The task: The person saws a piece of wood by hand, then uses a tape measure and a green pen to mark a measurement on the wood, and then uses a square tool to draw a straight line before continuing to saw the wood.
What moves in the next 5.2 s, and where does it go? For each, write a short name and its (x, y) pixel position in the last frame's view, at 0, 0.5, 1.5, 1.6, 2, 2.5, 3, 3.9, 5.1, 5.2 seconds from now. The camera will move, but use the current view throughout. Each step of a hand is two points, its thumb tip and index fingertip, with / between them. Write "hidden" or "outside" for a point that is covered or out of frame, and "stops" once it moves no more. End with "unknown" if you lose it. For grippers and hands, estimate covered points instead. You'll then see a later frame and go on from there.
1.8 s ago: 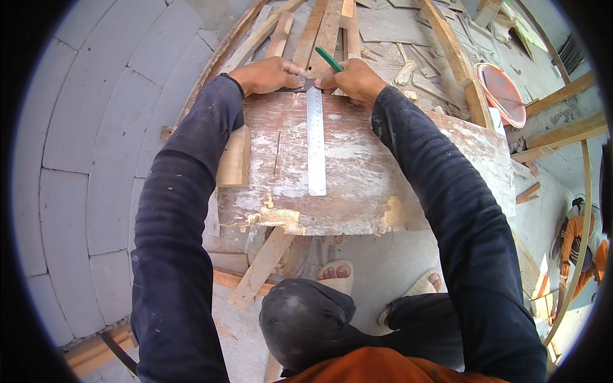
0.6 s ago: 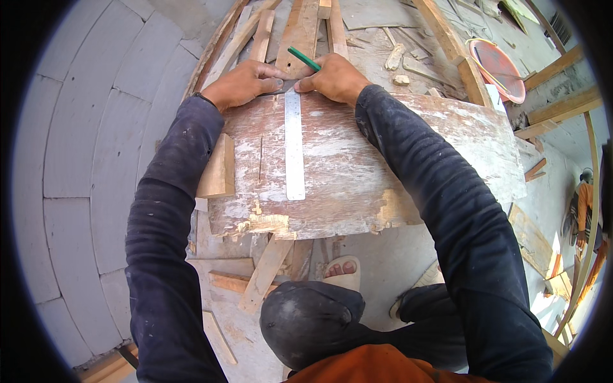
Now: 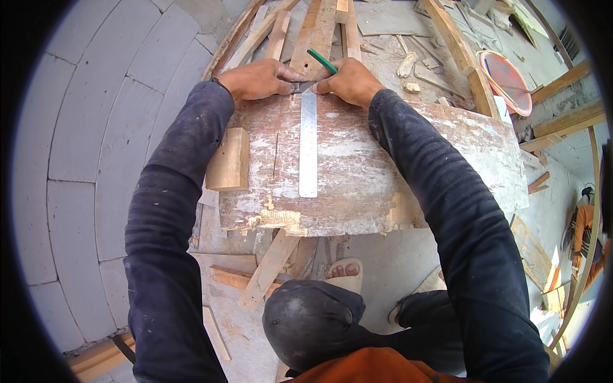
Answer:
green carpenter pencil: (323, 61) (325, 62) (353, 38) (356, 51) (345, 75) (341, 78) (347, 117) (366, 125) (358, 109) (350, 91)
left hand: (288, 91)/(303, 80) (290, 97)/(301, 83) (302, 138)/(295, 86) stops
right hand: (316, 91)/(321, 85) (317, 90)/(321, 85) (331, 47)/(330, 67) (345, 36)/(338, 60) (329, 73)/(332, 87) (326, 79)/(335, 91) (328, 122)/(335, 126) (340, 127)/(342, 136) (336, 116)/(335, 121) (334, 94)/(334, 97)

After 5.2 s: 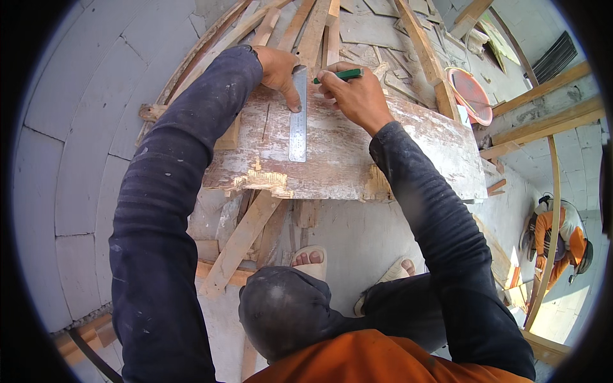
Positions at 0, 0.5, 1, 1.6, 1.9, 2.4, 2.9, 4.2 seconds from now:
metal try square: (299, 115) (301, 116) (299, 113) (307, 92) (436, 77) (484, 132) (478, 117) hidden
green carpenter pencil: (339, 76) (333, 77) (339, 154) (476, 104) (495, 135) (490, 163) hidden hidden
worn plywood board with end block: (346, 140) (346, 140) (346, 140) (346, 140) (346, 140) (346, 140) (346, 140) (366, 92)
left hand: (290, 114)/(288, 68) (291, 114)/(290, 69) (289, 110)/(288, 61) (312, 48)/(308, 32) (452, 25)/(439, 14) (474, 109)/(469, 75) (436, 256)/(435, 202) (223, 83)/(216, 91)
right hand: (326, 76)/(323, 80) (320, 77)/(319, 82) (320, 154)/(326, 159) (455, 99)/(444, 115) (485, 127)/(450, 113) (484, 153)/(471, 157) (497, 111)/(486, 114) (497, 159)/(492, 163)

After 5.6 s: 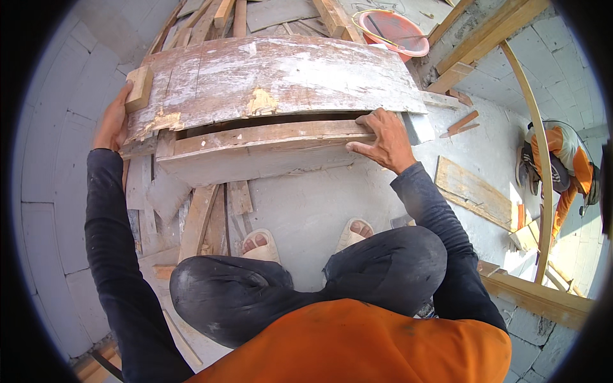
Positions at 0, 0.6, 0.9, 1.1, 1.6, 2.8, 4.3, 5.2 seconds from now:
worn plywood board with end block: (273, 79) (267, 78) (272, 77) (272, 76) (278, 102) (257, 164) (265, 160) (273, 149)
left hand: (133, 82)/(144, 89) (133, 76)/(121, 86) (156, 83)/(144, 92) (152, 92)/(153, 104) (102, 125)/(114, 124) (99, 130)/(108, 137) (105, 122)/(113, 130) (108, 115)/(115, 125)
right hand: (356, 141)/(368, 123) (318, 73)/(325, 58) (350, 66)/(367, 55) (387, 82)/(411, 74) (429, 96)/(425, 105) (419, 93)/(418, 93) (420, 91)/(418, 85) (421, 89)/(417, 84)

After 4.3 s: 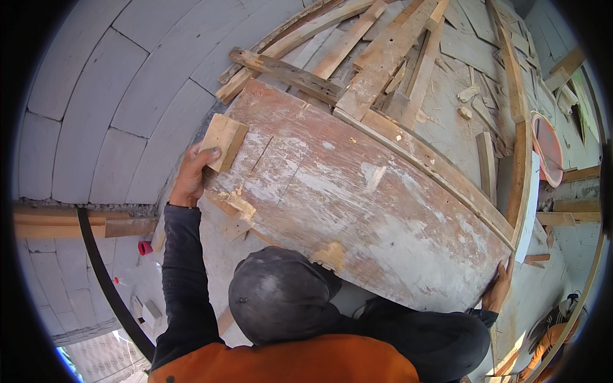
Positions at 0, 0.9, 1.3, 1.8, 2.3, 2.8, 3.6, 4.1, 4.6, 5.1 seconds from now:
worn plywood board with end block: (359, 206) (365, 199) (357, 210) (401, 195) (393, 168) (390, 181) (386, 170) (385, 166) stops
left hand: (216, 150)/(225, 142) (221, 147)/(229, 140) (209, 159)/(218, 146) (219, 118)/(234, 108) (233, 79)/(216, 59) (387, 175)/(385, 139) (394, 175)/(391, 148) (394, 176)/(393, 147) (394, 176)/(393, 143) (393, 174)/(393, 140)
right hand: (501, 263)/(509, 250) (504, 262)/(511, 247) (501, 267)/(511, 253) (513, 228)/(523, 219) (520, 222)/(530, 208) (480, 219)/(493, 207) (491, 221)/(504, 211) (489, 217)/(500, 208) stops

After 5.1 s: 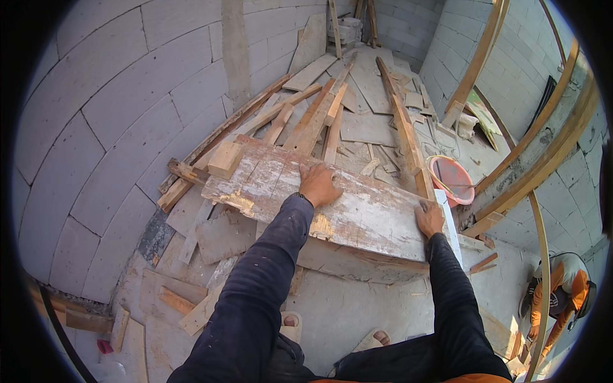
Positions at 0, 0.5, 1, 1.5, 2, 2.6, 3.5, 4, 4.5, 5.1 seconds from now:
worn plywood board with end block: (327, 201) (327, 203) (327, 204) (327, 204) (327, 203) (327, 205) (328, 205) (351, 204) stops
left hand: (339, 191)/(332, 174) (339, 191)/(332, 174) (339, 191)/(332, 174) (338, 191)/(333, 176) (336, 191)/(329, 175) (334, 191)/(329, 175) (333, 191)/(326, 174) (326, 184)/(323, 170) (318, 176)/(317, 163) (316, 174)/(315, 160)

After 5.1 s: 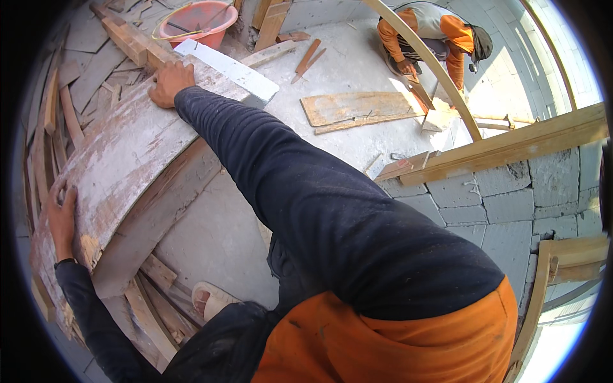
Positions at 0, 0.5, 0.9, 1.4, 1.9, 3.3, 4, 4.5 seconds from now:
worn plywood board with end block: (120, 158) (120, 158) (120, 158) (120, 158) (120, 158) (120, 158) (119, 190) (107, 197)
hand saw: (421, 94) (421, 94) (421, 94) (421, 94) (421, 94) (351, 77) (322, 103) (337, 116)
left hand: (69, 192)/(62, 182) (69, 191)/(61, 181) (69, 191)/(60, 182) (69, 192)/(60, 182) (69, 192)/(61, 181) (66, 203)/(60, 188) (82, 341)/(89, 352) (79, 289)/(77, 294)
right hand: (153, 91)/(159, 81) (153, 90)/(160, 81) (153, 90)/(159, 80) (153, 89)/(161, 79) (153, 88)/(159, 79) (353, 75)/(354, 74) (336, 100)/(336, 107) (352, 103)/(349, 108)

